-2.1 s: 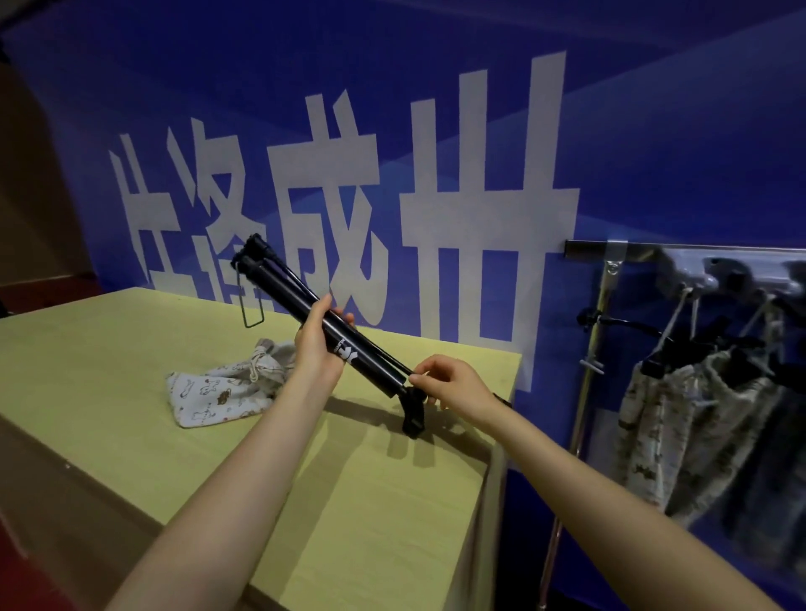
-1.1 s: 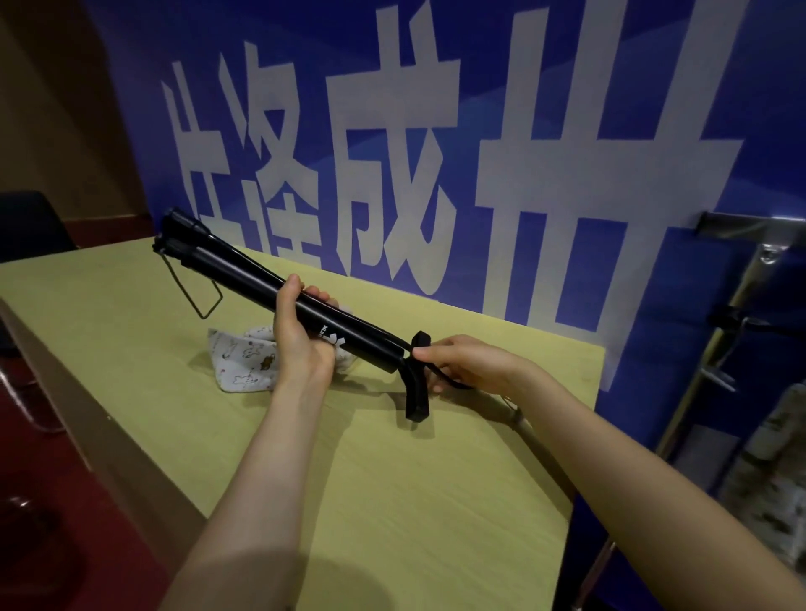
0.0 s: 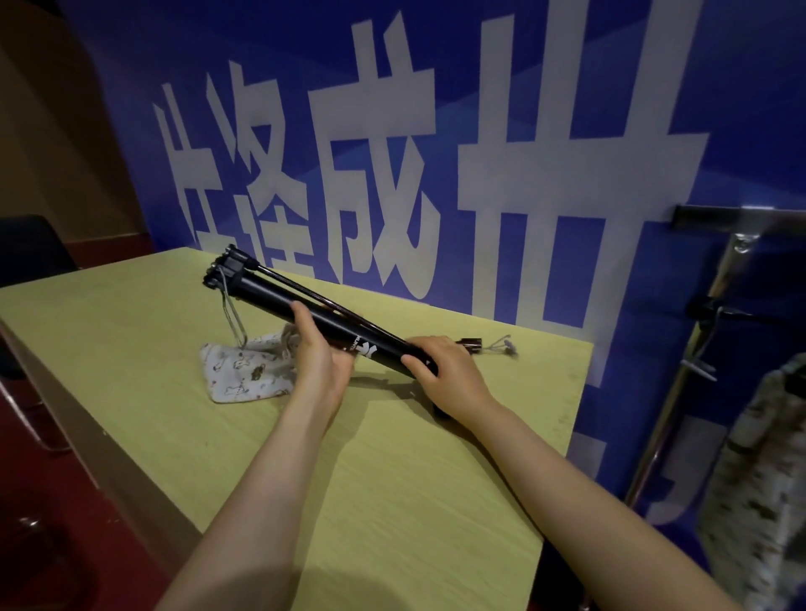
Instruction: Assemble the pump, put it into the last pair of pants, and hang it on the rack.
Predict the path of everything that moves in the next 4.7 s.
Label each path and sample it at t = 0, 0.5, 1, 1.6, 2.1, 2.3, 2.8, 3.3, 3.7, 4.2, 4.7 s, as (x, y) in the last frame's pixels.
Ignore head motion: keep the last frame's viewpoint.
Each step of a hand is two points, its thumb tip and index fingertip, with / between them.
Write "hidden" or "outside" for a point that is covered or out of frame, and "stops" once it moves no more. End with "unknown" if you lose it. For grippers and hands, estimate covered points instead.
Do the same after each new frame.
black hand air pump: (325, 325) (349, 326) (404, 313) (407, 336) (442, 345) (434, 347) (415, 295) (410, 297) (407, 301) (452, 262) (463, 266)
white patterned drawstring pants-like bag: (256, 369) (256, 369) (256, 369) (301, 351) (313, 348) (321, 359) (310, 377) (337, 421) (337, 430) (420, 364) (439, 387)
left hand: (302, 298)/(334, 306) (325, 306)/(354, 311) (291, 324)/(307, 311) (297, 277)/(305, 293) (325, 221)/(316, 266) (360, 229)/(352, 266) (388, 259)/(363, 289) (381, 277)/(371, 322) (373, 285)/(370, 328) (369, 146)/(396, 169) (401, 110)/(442, 130)
right hand: (406, 351)/(402, 338) (395, 357)/(400, 313) (424, 337)/(435, 305) (439, 353)/(435, 321) (473, 368)/(468, 324) (467, 364)/(463, 319) (462, 307)/(456, 261) (481, 272)/(478, 246) (529, 213)/(521, 221) (499, 125)/(497, 117) (485, 122)/(464, 147)

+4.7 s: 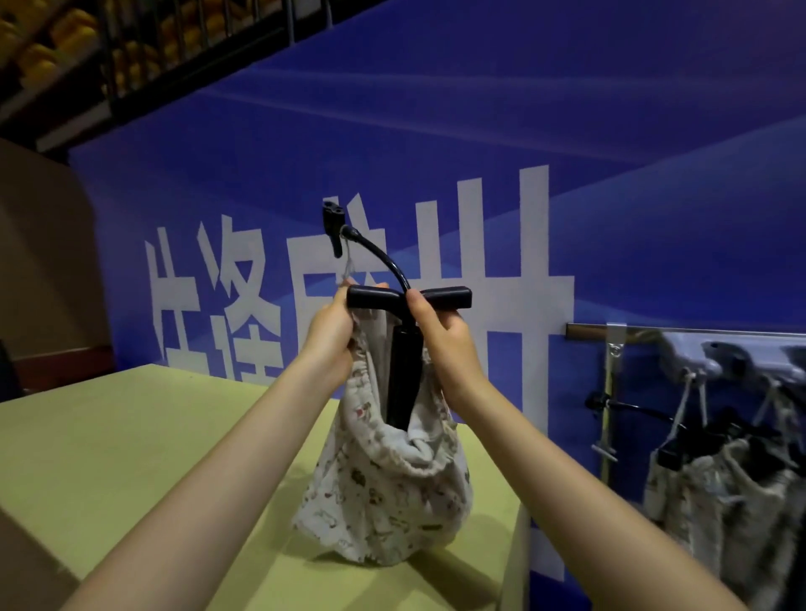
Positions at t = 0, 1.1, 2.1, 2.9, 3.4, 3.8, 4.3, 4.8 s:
black hand air pump: (403, 384) (393, 377) (372, 339) (390, 330) (412, 316) (406, 283) (397, 301) (411, 304)
white patterned drawstring pants-like bag: (388, 479) (381, 477) (374, 464) (388, 453) (401, 442) (372, 437) (403, 452) (432, 459)
left hand: (357, 278)/(386, 289) (310, 296)/(332, 298) (337, 280)/(352, 290) (363, 280)/(376, 286) (380, 269)/(398, 276) (360, 211)/(387, 200) (354, 241)/(374, 224) (387, 234)/(399, 226)
right hand: (409, 293)/(399, 305) (394, 290)/(389, 298) (415, 332)/(417, 346) (444, 275)/(436, 283) (400, 261)/(400, 283) (401, 214)/(389, 227) (377, 268)/(372, 284) (407, 231)/(410, 249)

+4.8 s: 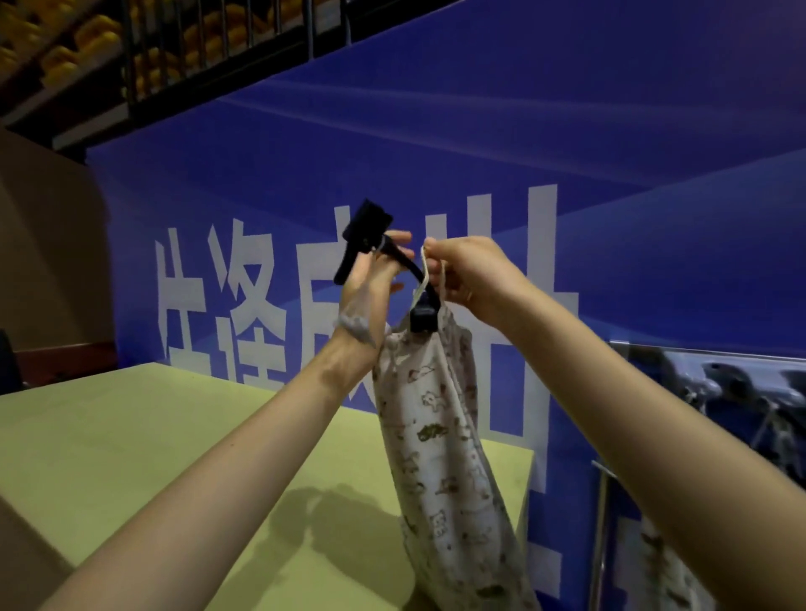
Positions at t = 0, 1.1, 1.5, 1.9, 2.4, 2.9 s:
black hand air pump: (424, 315) (797, 414) outside outside outside outside
white patterned drawstring pants-like bag: (443, 466) outside outside outside outside outside
left hand: (405, 248)/(416, 240) (771, 331)/(789, 344) outside outside outside outside
right hand: (423, 244)/(426, 262) outside outside outside outside outside

